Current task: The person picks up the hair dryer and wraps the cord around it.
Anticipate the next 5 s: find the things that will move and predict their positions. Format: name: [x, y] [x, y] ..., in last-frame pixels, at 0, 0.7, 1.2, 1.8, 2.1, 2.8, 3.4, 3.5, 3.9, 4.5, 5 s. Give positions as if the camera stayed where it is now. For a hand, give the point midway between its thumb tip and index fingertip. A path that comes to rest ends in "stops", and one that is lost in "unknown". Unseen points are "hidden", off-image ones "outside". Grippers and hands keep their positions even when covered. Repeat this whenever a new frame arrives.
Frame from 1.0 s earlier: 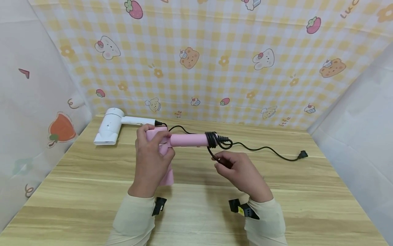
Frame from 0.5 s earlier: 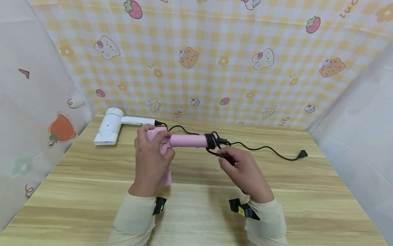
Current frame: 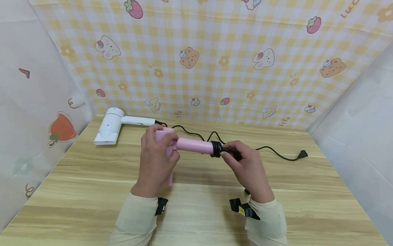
pink hair dryer with black cord: [179, 145] [182, 147] [183, 148] [184, 149] [185, 150] [185, 150] [182, 147] [182, 146] [180, 143] stops
right hand: [220, 153] [223, 148] [225, 146] [227, 146] [228, 147] [224, 150] [221, 160] [221, 160] [217, 155] [214, 158] [214, 161]

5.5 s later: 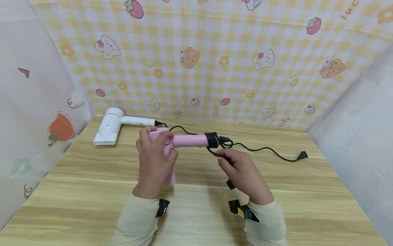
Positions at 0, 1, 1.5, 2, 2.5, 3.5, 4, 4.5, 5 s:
pink hair dryer with black cord: [176, 143] [178, 144] [182, 147] [184, 148] [186, 150] [186, 153] [186, 150] [185, 146] [183, 145]
left hand: [170, 145] [172, 146] [176, 149] [177, 151] [179, 151] [179, 156] [179, 153] [178, 149] [177, 146]
right hand: [215, 160] [219, 156] [221, 152] [224, 150] [225, 150] [222, 155] [220, 156] [223, 160] [216, 160]

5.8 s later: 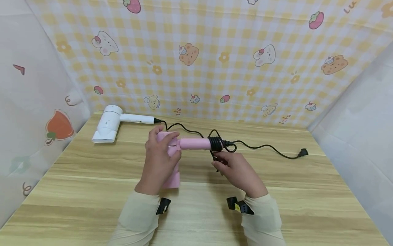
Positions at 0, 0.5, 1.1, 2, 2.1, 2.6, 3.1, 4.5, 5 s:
pink hair dryer with black cord: [181, 145] [180, 149] [181, 152] [181, 154] [181, 154] [180, 155] [180, 157] [179, 160] [179, 160]
white hair dryer with black cord: [114, 120] [114, 120] [114, 120] [114, 120] [114, 120] [114, 120] [114, 120] [117, 119] [137, 127]
left hand: [176, 144] [177, 146] [178, 148] [178, 151] [179, 150] [178, 149] [177, 150] [112, 123] [130, 129]
right hand: [209, 162] [210, 164] [209, 167] [208, 170] [208, 170] [207, 170] [207, 173] [176, 126] [186, 138]

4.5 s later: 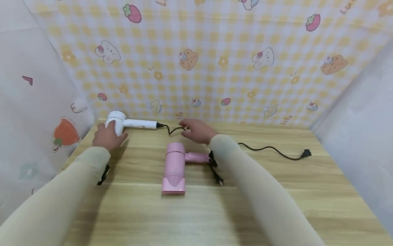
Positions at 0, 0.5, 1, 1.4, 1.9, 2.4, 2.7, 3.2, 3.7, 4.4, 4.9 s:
white hair dryer with black cord: [120, 124] [140, 132] [152, 135] [149, 135] [132, 113] [118, 127] [160, 141] [178, 146] stops
left hand: [116, 128] [133, 134] [151, 131] [148, 133] [129, 111] [118, 126] [156, 141] [173, 147] stops
right hand: [178, 130] [188, 141] [202, 143] [207, 132] [208, 113] [210, 124] [221, 147] [226, 163] [224, 162] [219, 162] [220, 160]

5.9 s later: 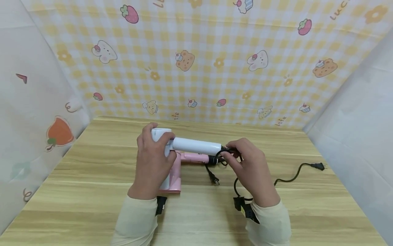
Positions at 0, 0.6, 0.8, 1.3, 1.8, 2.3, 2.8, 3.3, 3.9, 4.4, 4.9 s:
right hand: [222, 153] [224, 150] [224, 151] [226, 153] [226, 153] [225, 152] [221, 157] [219, 160] [220, 159] [217, 158] [214, 162]

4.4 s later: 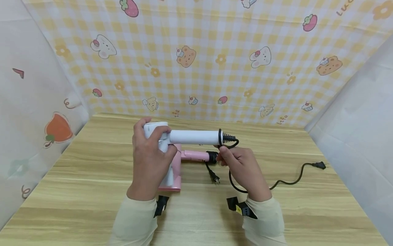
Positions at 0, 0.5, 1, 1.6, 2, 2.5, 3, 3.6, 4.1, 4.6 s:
right hand: [218, 157] [215, 161] [219, 162] [219, 153] [221, 152] [224, 148] [229, 148] stops

